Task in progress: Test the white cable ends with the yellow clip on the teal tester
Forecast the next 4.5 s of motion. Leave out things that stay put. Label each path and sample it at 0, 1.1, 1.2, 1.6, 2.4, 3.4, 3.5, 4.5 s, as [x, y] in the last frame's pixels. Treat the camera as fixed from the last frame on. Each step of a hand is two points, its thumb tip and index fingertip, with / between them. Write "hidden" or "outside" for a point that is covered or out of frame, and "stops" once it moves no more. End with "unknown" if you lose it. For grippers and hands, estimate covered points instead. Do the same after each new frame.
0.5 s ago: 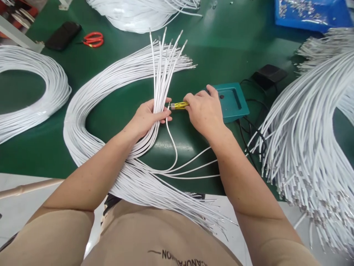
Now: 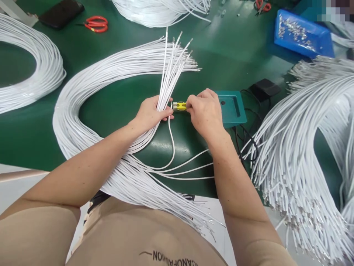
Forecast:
bunch of white cables: [161, 111] [156, 105] [157, 104] [164, 111] [152, 102] [162, 111] stops
yellow test clip: [180, 106] [196, 101] [196, 101] [196, 101] [196, 101] [196, 101] [196, 101] hidden
single white cable: [173, 144] [173, 130] [195, 145] hidden hidden hidden hidden hidden
single white cable: hidden hidden hidden [175, 127] [172, 139] [178, 147] stops
left hand: [174, 113]/[173, 101] [170, 102]/[167, 94] [169, 98]/[166, 96] [176, 117]/[170, 110] [171, 104]/[160, 98] [179, 117]/[169, 109] [178, 115]/[168, 108] [177, 113]/[178, 101]
right hand: [193, 105]/[187, 109] [160, 155]/[162, 158] [159, 166]/[163, 168] [180, 105]/[180, 114] [171, 114]/[170, 118] [180, 99]/[186, 115] [180, 100]/[186, 115] [180, 106]/[178, 111]

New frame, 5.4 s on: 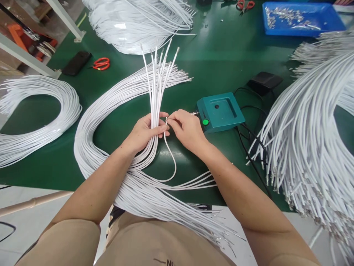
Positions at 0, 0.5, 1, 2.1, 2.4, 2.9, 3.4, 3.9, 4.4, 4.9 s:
bunch of white cables: [154, 126] [157, 123] [159, 123] [154, 118] [160, 126] [148, 120] [154, 124] stops
yellow test clip: hidden [175, 117] [175, 117] [185, 112] [185, 112] [185, 112] [185, 112] [185, 112] [185, 112] [180, 114]
single white cable: [173, 157] [173, 152] [175, 152] [178, 192] [189, 178] stops
single white cable: hidden hidden hidden hidden [169, 141] [168, 151] [172, 154] stops
left hand: [167, 127]/[166, 116] [170, 123]/[167, 113] [172, 124]/[169, 114] [162, 117]/[161, 113] [170, 131]/[166, 124] [163, 121]/[154, 117] [168, 128]/[159, 122] [171, 129]/[161, 123] [170, 127]/[160, 122] [168, 126]/[167, 112]
right hand: [170, 119]/[169, 127] [185, 116]/[182, 113] [185, 116]/[183, 119] [159, 176]/[166, 176] [170, 119]/[173, 126] [167, 124]/[167, 128] [169, 117]/[168, 123] [170, 115]/[171, 124] [170, 113]/[175, 125] [171, 119]/[170, 125]

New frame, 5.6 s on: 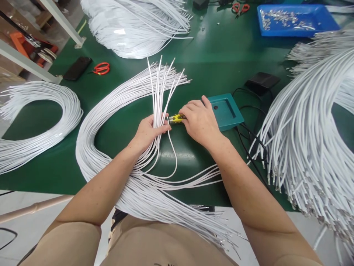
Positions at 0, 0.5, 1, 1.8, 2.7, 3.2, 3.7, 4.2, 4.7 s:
bunch of white cables: [157, 126] [158, 128] [157, 127] [159, 125] [151, 123] [154, 125] [158, 135] [148, 115] [155, 123]
single white cable: [175, 154] [175, 154] [175, 153] [175, 151] [173, 155] [215, 196] hidden hidden hidden
single white cable: hidden hidden hidden hidden hidden hidden [167, 152] [174, 145] [175, 154]
left hand: [171, 127]/[168, 116] [172, 129]/[169, 118] [172, 129]/[168, 117] [170, 126]/[168, 116] [164, 124]/[160, 112] [164, 125]/[162, 118] [176, 141]/[168, 134] [165, 119]/[161, 116] [172, 126]/[160, 120]
right hand: [185, 116]/[180, 115] [172, 118]/[171, 122] [172, 120]/[171, 123] [189, 115]/[183, 119] [164, 133]/[164, 132] [180, 197]/[176, 196] [180, 206]/[181, 203] [168, 112]/[169, 117] [169, 116]/[167, 120]

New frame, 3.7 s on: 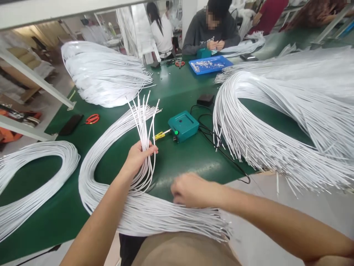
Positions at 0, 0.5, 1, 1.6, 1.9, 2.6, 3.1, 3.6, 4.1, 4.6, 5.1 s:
bunch of white cables: [145, 146] [136, 135] [142, 140] [141, 142] [144, 143] [141, 142] [143, 142] [145, 143] [146, 142] [146, 142] [139, 140]
single white cable: [154, 157] [158, 148] [159, 152] [158, 153] [160, 154] [156, 153] [157, 154] [160, 156] [161, 157] [161, 157] [158, 147]
left hand: [158, 146]/[152, 145] [147, 134]/[144, 134] [153, 138]/[145, 138] [153, 140]/[145, 139] [156, 141]/[148, 140] [153, 139]/[144, 139] [152, 139]/[150, 132] [154, 140]/[153, 133] [154, 141]/[153, 137] [154, 141]/[154, 142] [147, 137]/[146, 134]
right hand: [175, 194]/[176, 193] [148, 130]/[150, 134] [149, 132]/[150, 135] [150, 133]/[150, 136] [151, 128]/[152, 136] [150, 130]/[149, 134] [152, 134]/[153, 139] [162, 132]/[160, 133] [164, 130]/[162, 132] [169, 122]/[168, 116] [154, 170]/[159, 170]

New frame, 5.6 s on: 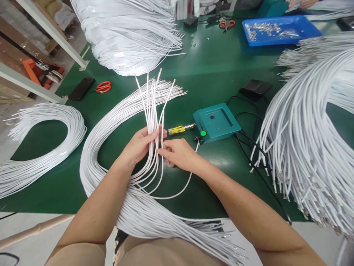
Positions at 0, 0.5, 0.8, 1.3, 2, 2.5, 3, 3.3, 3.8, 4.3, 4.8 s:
bunch of white cables: [153, 134] [155, 136] [156, 139] [155, 139] [155, 139] [154, 139] [153, 139] [155, 140] [156, 138] [159, 138] [154, 136]
single white cable: [163, 161] [166, 165] stops
left hand: [160, 129]/[164, 127] [167, 137]/[166, 132] [171, 140]/[165, 137] [170, 140]/[159, 138] [170, 139]/[160, 139] [169, 139]/[159, 139] [167, 137]/[161, 135] [168, 139]/[167, 123] [168, 138]/[167, 127] [171, 138]/[170, 131] [167, 137]/[164, 128]
right hand: [159, 150]/[168, 157] [167, 129]/[168, 130] [167, 129]/[170, 133] [165, 131]/[167, 134] [172, 125]/[167, 132] [170, 125]/[168, 135] [170, 124]/[170, 134] [171, 130]/[169, 134] [184, 128]/[180, 130] [186, 127]/[181, 130] [188, 119]/[187, 111]

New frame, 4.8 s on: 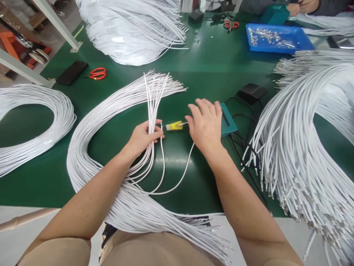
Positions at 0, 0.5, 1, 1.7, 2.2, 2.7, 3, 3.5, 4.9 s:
bunch of white cables: [152, 131] [148, 125] [153, 125] [141, 121] [155, 134] [150, 132] [152, 134] [151, 133] [157, 132]
single white cable: [164, 160] [169, 192] [182, 182] stops
single white cable: hidden hidden [160, 149] [153, 156] [166, 163] [162, 160] [162, 164] [162, 164] [165, 160]
left hand: [164, 132]/[162, 123] [158, 123]/[157, 121] [158, 121]/[162, 125] [148, 116]/[147, 114] [170, 140]/[163, 131] [166, 131]/[157, 126] [170, 135]/[160, 129] [167, 133]/[160, 128] [170, 133]/[166, 124]
right hand: [187, 116]/[187, 107] [157, 182]/[166, 187] [162, 137]/[164, 144] [152, 152]/[155, 158] [165, 124]/[169, 128] [165, 124]/[164, 128] [170, 118]/[168, 131] [169, 120]/[168, 130] [182, 124]/[180, 129]

